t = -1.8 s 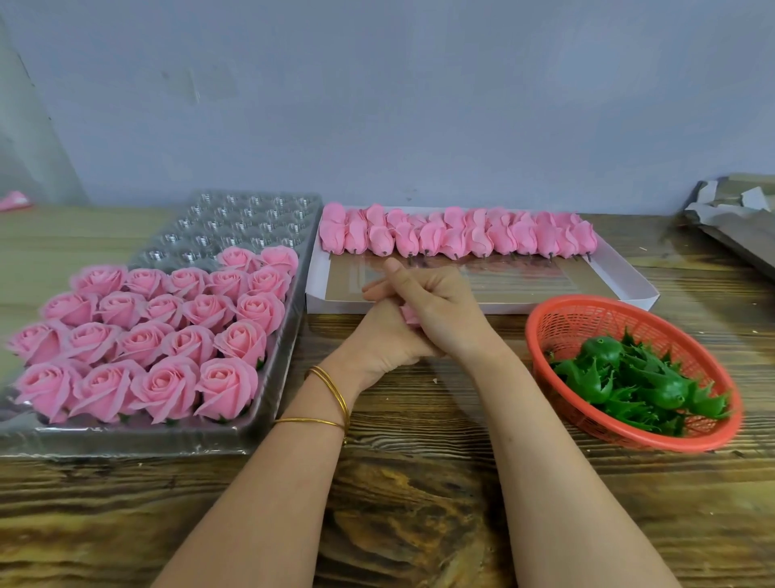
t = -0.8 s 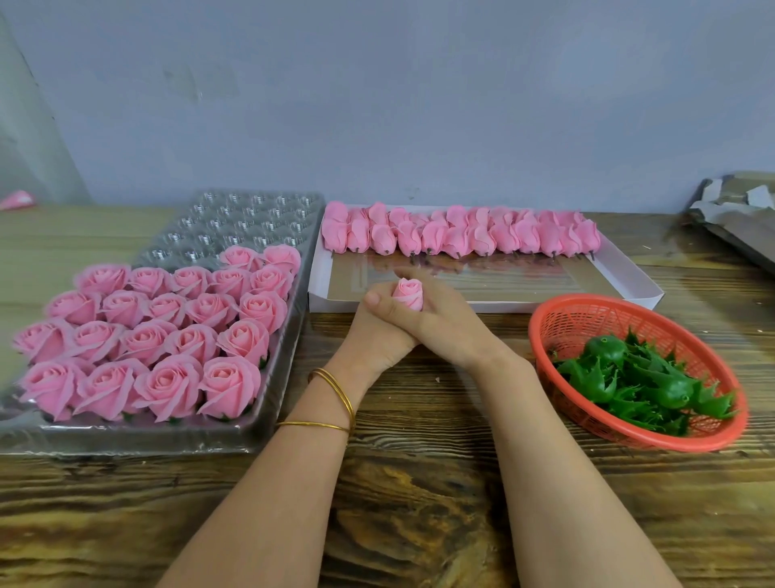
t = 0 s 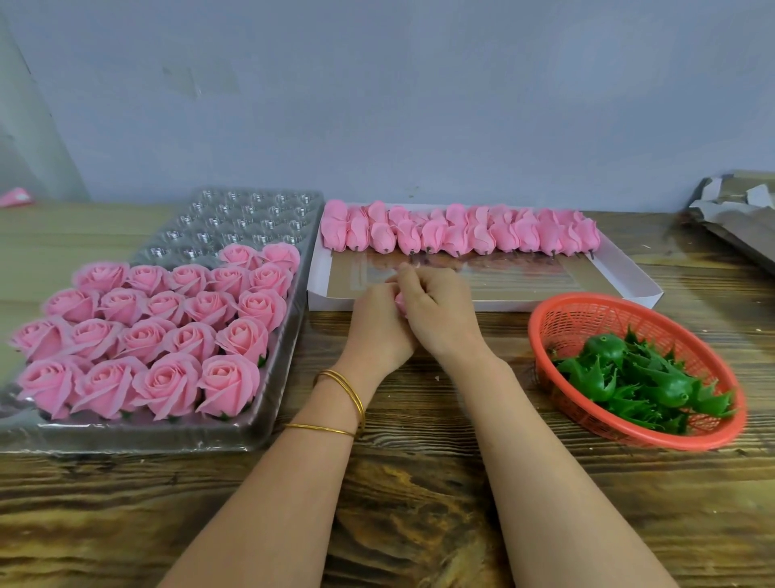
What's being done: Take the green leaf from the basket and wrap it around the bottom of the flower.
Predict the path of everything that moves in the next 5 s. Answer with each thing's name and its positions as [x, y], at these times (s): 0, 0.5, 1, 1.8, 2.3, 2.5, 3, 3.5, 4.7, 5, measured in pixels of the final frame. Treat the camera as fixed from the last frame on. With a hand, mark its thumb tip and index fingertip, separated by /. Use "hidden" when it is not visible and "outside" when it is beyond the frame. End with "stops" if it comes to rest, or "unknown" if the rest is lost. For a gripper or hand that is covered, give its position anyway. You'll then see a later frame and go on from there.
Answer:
pink rose head: [402, 302] [410, 285] [412, 290] [421, 293] [415, 296] [416, 296] [405, 294] [411, 289] [371, 270] [371, 268]
left hand: [416, 301]/[424, 305] [409, 282]/[421, 300] [437, 305]/[438, 306] [444, 349]/[464, 337] [435, 348]/[441, 323] [436, 350]/[445, 317] [433, 326]/[441, 303] [414, 290]/[420, 298] [411, 280]/[395, 274] [420, 267]/[399, 274]
right hand: [403, 267]/[409, 310] [370, 268]/[383, 304] [371, 312]/[374, 277] [381, 296]/[365, 296] [375, 304]/[358, 290] [374, 308]/[362, 281] [413, 244]/[387, 274] [386, 272]/[399, 308] [411, 281]/[387, 274] [385, 301]/[362, 283]

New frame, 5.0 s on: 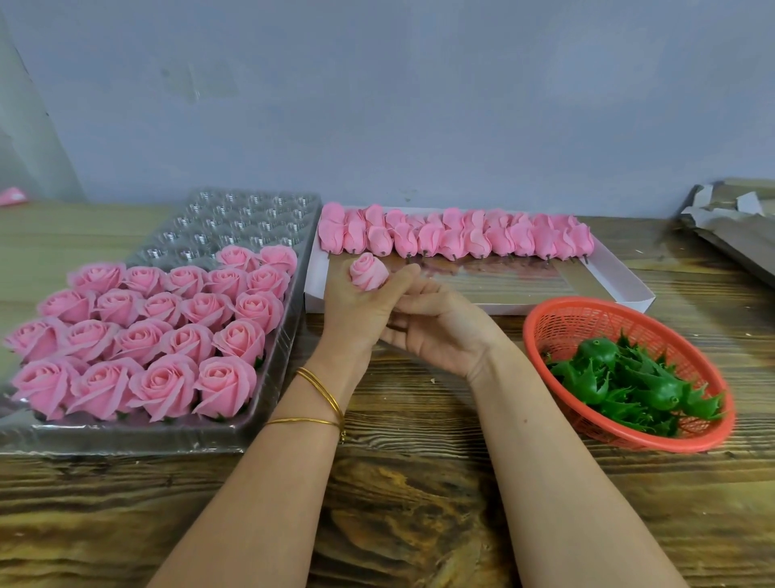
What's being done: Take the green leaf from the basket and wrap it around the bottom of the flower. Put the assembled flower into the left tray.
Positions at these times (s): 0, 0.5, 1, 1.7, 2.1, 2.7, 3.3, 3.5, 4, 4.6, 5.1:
pink rose head: [368, 272] [375, 276] [380, 272] [384, 286] [388, 254] hidden hidden hidden hidden hidden hidden
left hand: [416, 270]/[396, 277] [420, 279]/[407, 280] [417, 269]/[380, 228] [400, 279]/[401, 273] [396, 246]/[398, 249] [239, 216]/[238, 223] [208, 260]/[194, 271] [208, 260]/[200, 275] [219, 268]/[213, 265] [211, 272]/[219, 253] [323, 206]/[322, 217]
right hand: [381, 304]/[359, 286] [381, 312]/[364, 287] [387, 297]/[376, 278] [395, 304]/[400, 267] [387, 283]/[411, 243] [391, 281]/[408, 252] [391, 285]/[404, 256] [390, 285]/[403, 257] [387, 285]/[400, 257] [391, 291]/[401, 263] [397, 290]/[407, 260]

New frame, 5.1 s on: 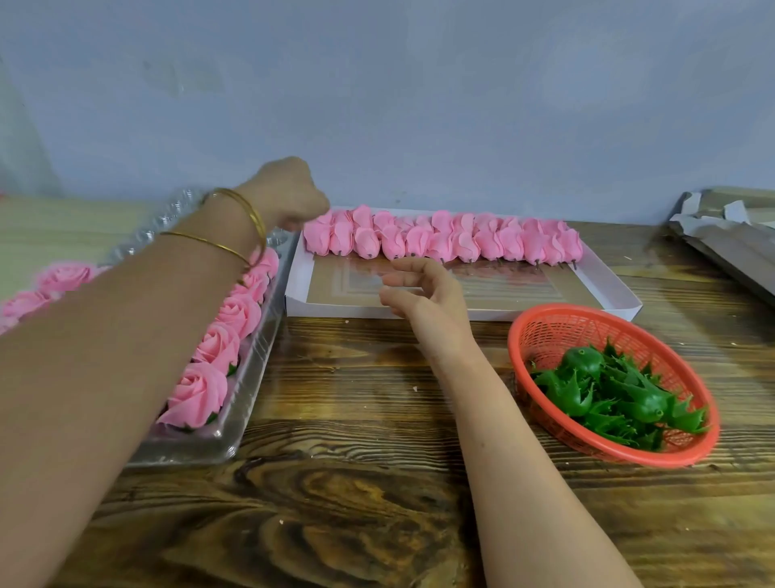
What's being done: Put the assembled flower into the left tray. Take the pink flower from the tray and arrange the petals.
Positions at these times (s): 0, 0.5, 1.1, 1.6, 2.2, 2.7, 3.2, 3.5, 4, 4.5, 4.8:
pink rose head: [316, 238] hidden hidden hidden [347, 183] [385, 249] [377, 273] [371, 262] [361, 286] [361, 292] [370, 300]
left hand: [307, 206]/[306, 218] [334, 229]/[327, 221] [331, 235]/[325, 227] [325, 229]/[319, 223] [347, 189]/[342, 183] [381, 258]/[377, 248] [372, 290]/[373, 266] [387, 283]/[364, 267] [408, 307]/[398, 278] [403, 299]/[396, 291] [405, 303]/[409, 279]
right hand: [381, 294]/[391, 264] [380, 292]/[391, 263] [379, 294]/[388, 265] [380, 293]/[387, 265] [382, 291]/[387, 268] [389, 279]/[382, 269] [366, 289]/[369, 276] [372, 284]/[367, 281] [374, 326]/[348, 294] [390, 279]/[383, 268] [363, 286]/[366, 277]

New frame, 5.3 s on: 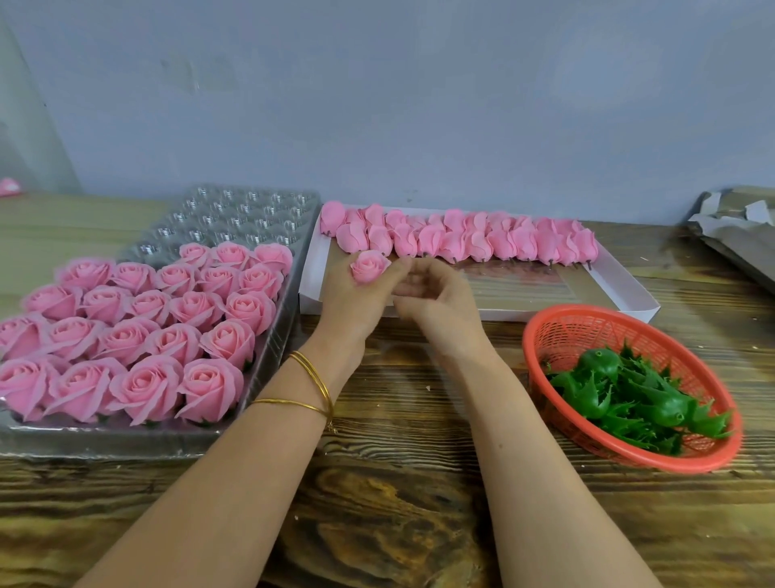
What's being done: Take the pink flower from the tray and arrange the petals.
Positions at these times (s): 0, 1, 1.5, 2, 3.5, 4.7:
pink rose head: [369, 267] [368, 277] [370, 282] [369, 277] [366, 278] [377, 293]
left hand: [408, 261]/[403, 267] [404, 271]/[406, 277] [414, 279]/[412, 279] [402, 262]/[411, 271] [402, 264]/[411, 275] [418, 282]/[420, 288]
right hand: [390, 308]/[389, 274] [373, 328]/[377, 271] [373, 323]/[381, 265] [367, 323]/[376, 269] [375, 324]/[377, 272] [380, 280]/[390, 268]

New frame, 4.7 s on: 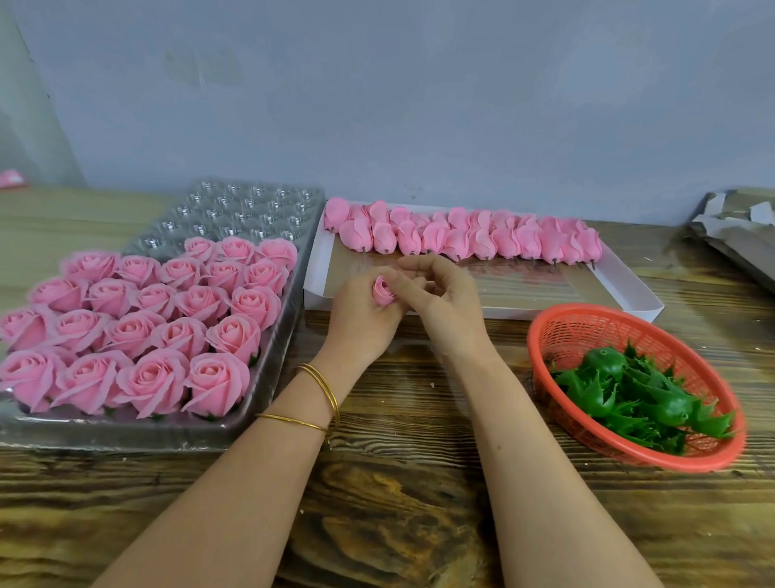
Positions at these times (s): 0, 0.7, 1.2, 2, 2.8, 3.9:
pink rose head: [383, 290] [369, 276] [371, 271] [372, 271] [373, 274] [382, 290]
left hand: [424, 279]/[426, 285] [403, 259]/[403, 272] [407, 251]/[412, 270] [408, 250]/[425, 275] [408, 251]/[426, 271] [425, 270]/[431, 283]
right hand: [386, 276]/[395, 264] [391, 298]/[392, 281] [371, 311]/[388, 274] [371, 309]/[387, 262] [376, 315]/[386, 268] [381, 275]/[395, 263]

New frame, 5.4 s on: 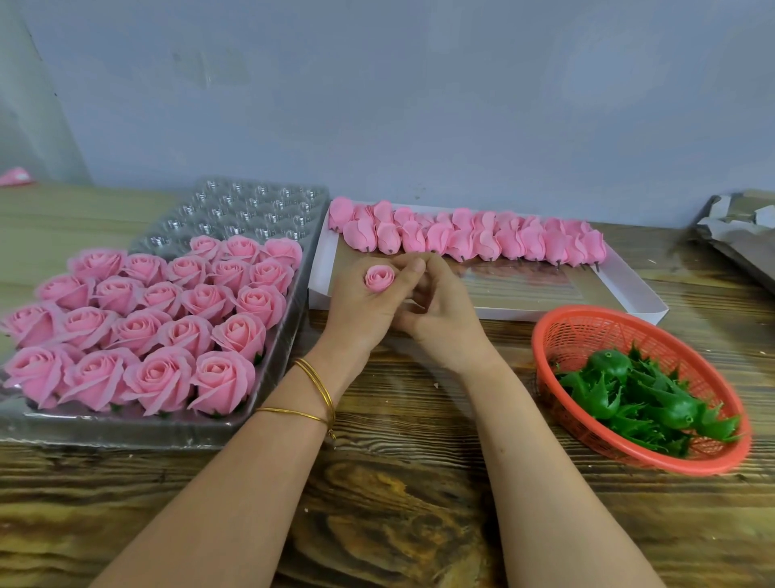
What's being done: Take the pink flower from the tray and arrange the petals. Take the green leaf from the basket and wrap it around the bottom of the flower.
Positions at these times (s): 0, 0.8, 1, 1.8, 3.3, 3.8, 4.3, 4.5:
green plastic leaf base: [609, 366] [609, 366] [609, 366] [609, 366] [580, 355] [582, 353] hidden hidden
left hand: [421, 262]/[431, 274] [420, 264]/[428, 278] [418, 265]/[424, 283] [420, 264]/[429, 278] [404, 254]/[404, 280] stops
right hand: [388, 313]/[393, 269] [390, 310]/[398, 261] [391, 309]/[392, 261] [392, 309]/[402, 257] [586, 368]/[561, 353] [594, 340]/[569, 334] [569, 305]/[580, 307] [575, 284]/[586, 296]

